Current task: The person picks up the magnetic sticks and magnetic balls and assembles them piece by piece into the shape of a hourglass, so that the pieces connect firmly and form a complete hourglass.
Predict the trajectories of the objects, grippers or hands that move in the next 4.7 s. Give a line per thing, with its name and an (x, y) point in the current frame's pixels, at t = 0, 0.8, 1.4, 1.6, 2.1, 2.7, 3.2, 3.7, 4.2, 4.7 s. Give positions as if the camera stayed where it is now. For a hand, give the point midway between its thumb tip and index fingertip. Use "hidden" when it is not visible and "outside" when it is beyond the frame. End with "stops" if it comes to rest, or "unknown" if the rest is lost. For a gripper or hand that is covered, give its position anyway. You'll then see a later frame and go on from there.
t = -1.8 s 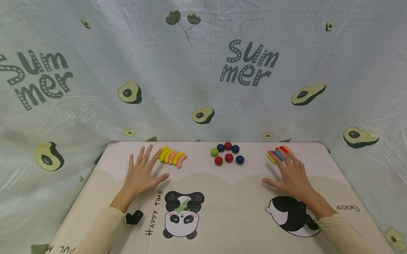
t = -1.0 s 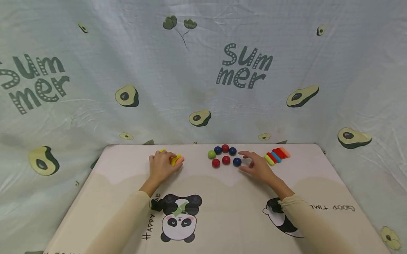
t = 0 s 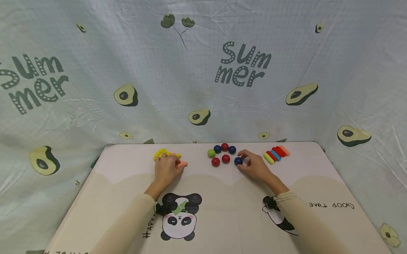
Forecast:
pink curved magnetic stick: (182, 165) (182, 179) (189, 188) (189, 188) (188, 189) (187, 192) (180, 197) stops
blue magnetic ball: (238, 162) (239, 169) (218, 178) (211, 180) (200, 182) (198, 184) (188, 186) stops
left hand: (180, 165) (183, 178) (188, 188) (189, 188) (189, 189) (190, 187) (182, 191) stops
right hand: (235, 161) (234, 169) (215, 179) (207, 180) (197, 182) (195, 184) (191, 170) (174, 159) (172, 160) (174, 163)

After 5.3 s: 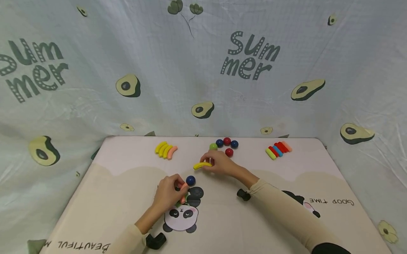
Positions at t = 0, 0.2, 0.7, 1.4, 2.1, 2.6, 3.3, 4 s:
pink curved magnetic stick: (183, 193) (184, 192) (186, 192) (189, 192) (190, 195) (191, 199) (198, 203) (198, 203)
yellow curved magnetic stick: (202, 164) (206, 169) (208, 175) (207, 176) (207, 176) (206, 177) (200, 176) (200, 176)
red magnetic ball: (224, 152) (224, 152) (224, 152) (224, 152) (224, 152) (224, 152) (238, 166) (237, 167)
left hand: (184, 187) (184, 186) (186, 186) (188, 187) (188, 187) (195, 182) (193, 186) (192, 187)
right hand: (199, 165) (203, 170) (205, 176) (204, 177) (203, 177) (207, 176) (228, 165) (227, 166)

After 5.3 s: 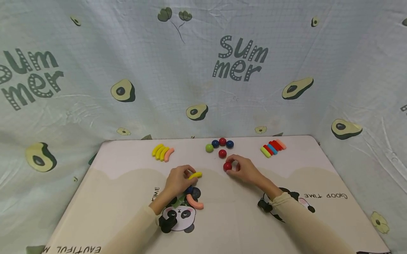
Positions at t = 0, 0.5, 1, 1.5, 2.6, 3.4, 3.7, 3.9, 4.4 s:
pink curved magnetic stick: (193, 203) (193, 204) (192, 204) (195, 205) (200, 206) (199, 211) stops
blue magnetic ball: (189, 190) (189, 190) (188, 190) (189, 192) (189, 197) (184, 205) stops
yellow curved magnetic stick: (194, 176) (194, 175) (194, 176) (194, 177) (189, 180) (180, 194) stops
red magnetic ball: (227, 167) (218, 173) (208, 176) (206, 174) (198, 174) (189, 180) stops
left hand: (194, 176) (194, 176) (194, 176) (193, 177) (196, 175) (185, 181) stops
right hand: (224, 167) (214, 173) (204, 176) (202, 175) (216, 167) (180, 158) (170, 154) stops

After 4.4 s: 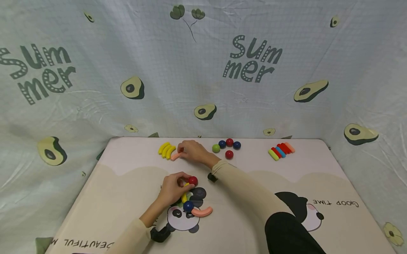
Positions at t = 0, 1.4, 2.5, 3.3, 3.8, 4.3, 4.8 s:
pink curved magnetic stick: (202, 213) (207, 207) (206, 206) (207, 206) (207, 206) (208, 201) (208, 199)
red magnetic ball: (193, 181) (195, 177) (195, 177) (195, 177) (198, 175) hidden hidden
pink curved magnetic stick: (178, 155) (217, 166) (207, 176) (209, 178) (210, 178) (202, 173) (196, 174)
left hand: (190, 182) (193, 177) (193, 177) (195, 176) (206, 178) (199, 173) (193, 174)
right hand: (175, 155) (213, 166) (204, 177) (209, 173) (223, 170) (227, 167) (227, 153)

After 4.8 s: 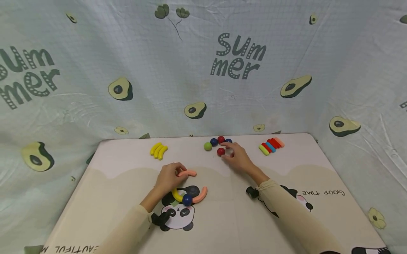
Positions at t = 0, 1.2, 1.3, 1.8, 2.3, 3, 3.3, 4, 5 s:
pink curved magnetic stick: (201, 197) (209, 188) (210, 188) (210, 188) (211, 189) (211, 190) (211, 189) (211, 191) (208, 187)
blue magnetic ball: (188, 200) (201, 200) stops
yellow curved magnetic stick: (176, 194) (187, 203) stops
red magnetic ball: (221, 152) (223, 152) (224, 152) (220, 160) (210, 168) (200, 173) stops
right hand: (219, 151) (220, 152) (220, 153) (216, 161) (206, 168) (197, 173) (196, 173) (205, 175) (204, 180)

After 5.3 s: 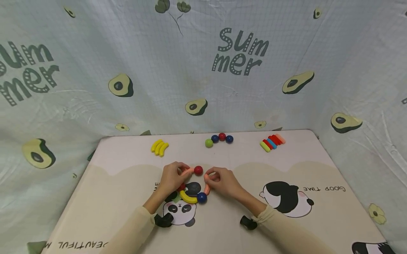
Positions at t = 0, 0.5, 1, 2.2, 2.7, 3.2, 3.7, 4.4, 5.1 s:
pink curved magnetic stick: (207, 185) (208, 184) (208, 180) (215, 178) stops
blue magnetic ball: (202, 198) (203, 196) (205, 192) (211, 190) stops
yellow curved magnetic stick: (188, 198) (188, 198) (190, 197) (197, 192) (197, 192) (197, 192) (196, 192) stops
red magnetic ball: (182, 187) (182, 187) (182, 186) (190, 182) (189, 181) (188, 181) (188, 179) stops
pink curved magnetic stick: (186, 173) (186, 173) (187, 172) (195, 169) (196, 169) (195, 169) (195, 169) (196, 168) (197, 167)
red magnetic ball: (198, 171) (197, 170) (199, 171) (207, 168) stops
left hand: (188, 171) (187, 171) (188, 171) (197, 167) (195, 167) (189, 176) (189, 179) (187, 178) (188, 176)
right hand: (202, 178) (202, 176) (203, 174) (210, 172) (210, 172) (211, 172) (238, 155) (275, 136) (279, 140)

